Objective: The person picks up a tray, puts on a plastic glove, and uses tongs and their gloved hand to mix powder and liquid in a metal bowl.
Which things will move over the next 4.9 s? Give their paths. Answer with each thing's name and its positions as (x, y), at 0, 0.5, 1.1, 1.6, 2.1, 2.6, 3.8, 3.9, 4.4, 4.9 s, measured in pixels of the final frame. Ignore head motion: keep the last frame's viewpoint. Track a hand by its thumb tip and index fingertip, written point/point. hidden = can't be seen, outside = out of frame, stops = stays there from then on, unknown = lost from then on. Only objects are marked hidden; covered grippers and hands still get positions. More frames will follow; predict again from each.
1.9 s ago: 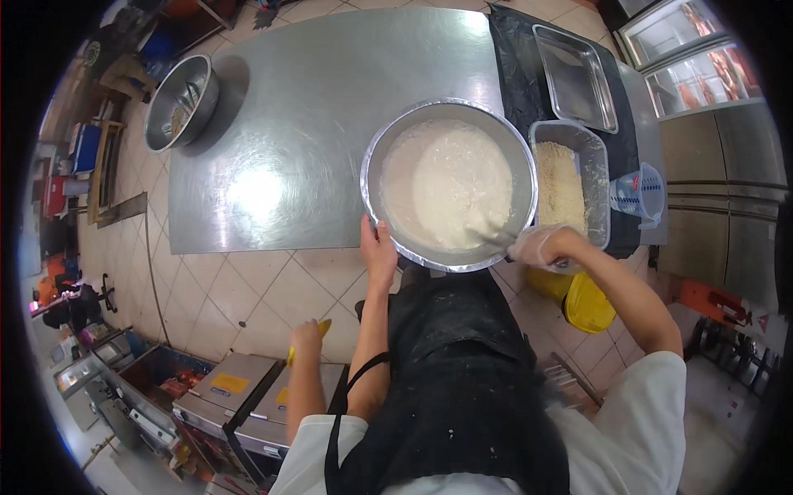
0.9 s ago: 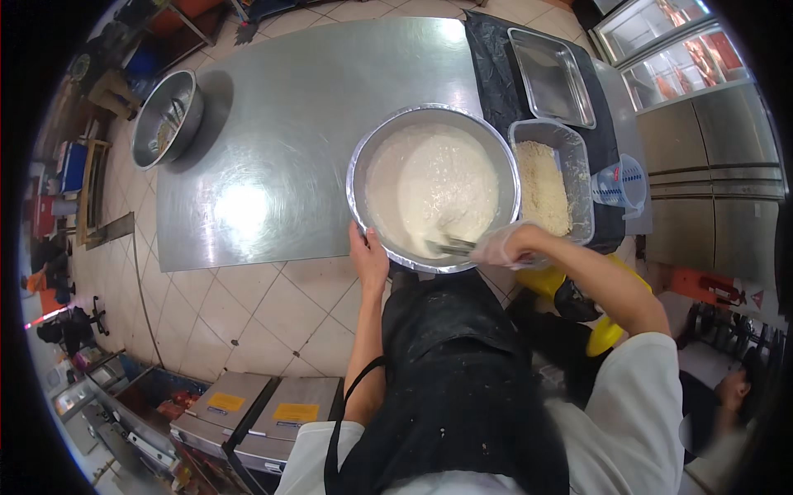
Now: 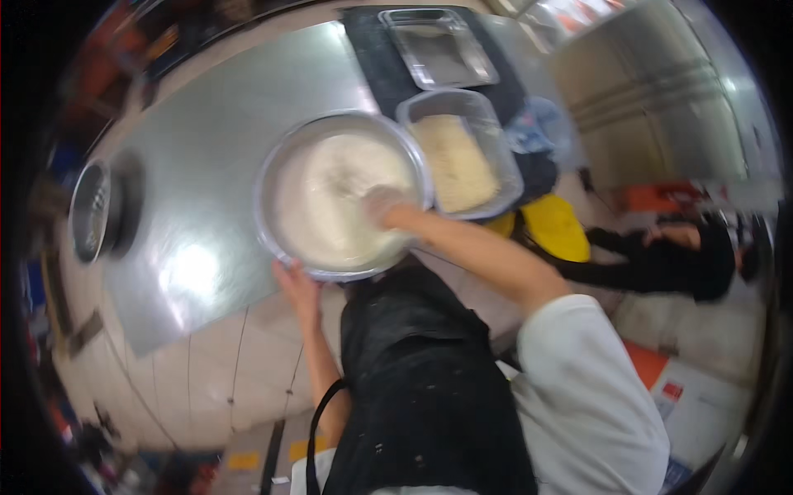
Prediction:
metal tongs: (362, 194) (378, 198) (353, 223) (364, 238) (377, 231) (385, 225) (359, 203) (371, 229) (382, 194) (394, 195)
right hand: (379, 214)/(383, 212) (374, 217)/(372, 212) (377, 243)/(377, 240) (388, 250)/(388, 245) (390, 236)/(399, 237) (407, 231)/(413, 231) (372, 218)/(382, 221) (380, 239)/(393, 242) (396, 199)/(393, 185) (401, 205)/(386, 183)

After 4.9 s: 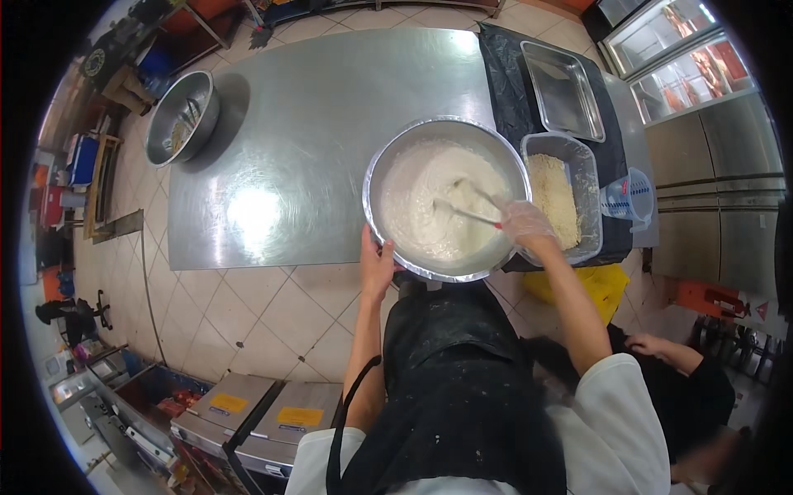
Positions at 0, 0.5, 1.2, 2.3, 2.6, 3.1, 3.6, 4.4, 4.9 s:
metal tongs: (489, 213) (493, 206) (475, 227) (497, 217) (456, 231) (487, 237) (495, 228) (486, 190) (483, 181)
right hand: (494, 224)/(486, 200) (504, 214)/(492, 194) (493, 227)/(479, 212) (499, 224)/(488, 209) (481, 229)/(469, 215) (501, 231)/(494, 220) (507, 231)/(501, 219) (501, 197)/(502, 193) (501, 184)/(496, 178)

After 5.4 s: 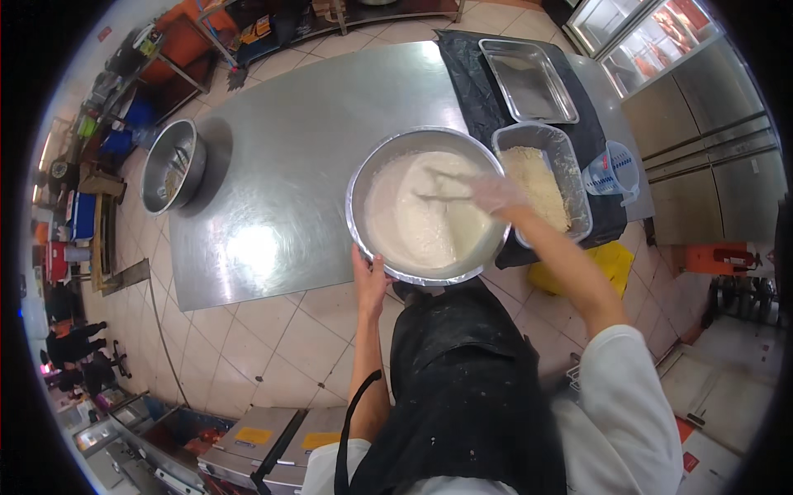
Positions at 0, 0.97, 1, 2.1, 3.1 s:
metal tongs: (461, 189) (442, 218) (440, 224) (486, 220) (471, 229)
right hand: (482, 191)/(465, 173) (472, 213)/(461, 201) (471, 218)/(459, 207) (490, 211)/(481, 205) (486, 235)/(486, 219)

